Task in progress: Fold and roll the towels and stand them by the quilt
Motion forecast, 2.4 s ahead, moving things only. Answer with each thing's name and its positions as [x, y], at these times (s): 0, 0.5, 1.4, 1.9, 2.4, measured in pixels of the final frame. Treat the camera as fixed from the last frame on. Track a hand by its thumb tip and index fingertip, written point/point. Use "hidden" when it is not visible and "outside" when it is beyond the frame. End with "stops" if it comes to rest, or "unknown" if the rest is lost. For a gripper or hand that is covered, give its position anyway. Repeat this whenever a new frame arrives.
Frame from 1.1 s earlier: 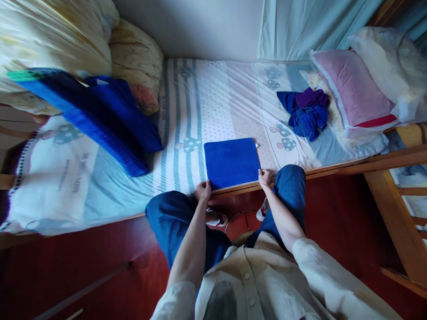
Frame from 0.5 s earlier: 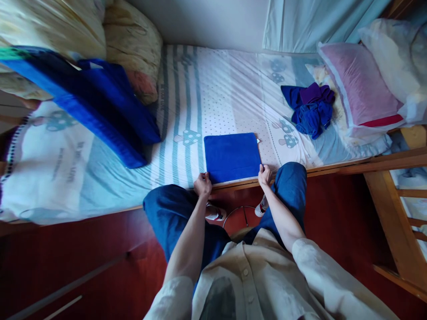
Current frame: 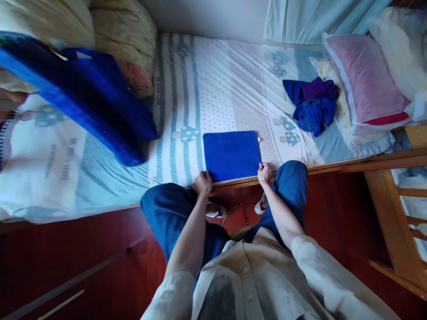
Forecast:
left hand: [207, 171]/[206, 174] [206, 172]/[206, 175] [207, 173]/[205, 166] [212, 182]/[217, 169] [210, 178]/[217, 169]
right hand: [261, 163]/[261, 166] [261, 164]/[261, 166] [264, 164]/[262, 160] [258, 174]/[253, 165] [260, 169]/[253, 163]

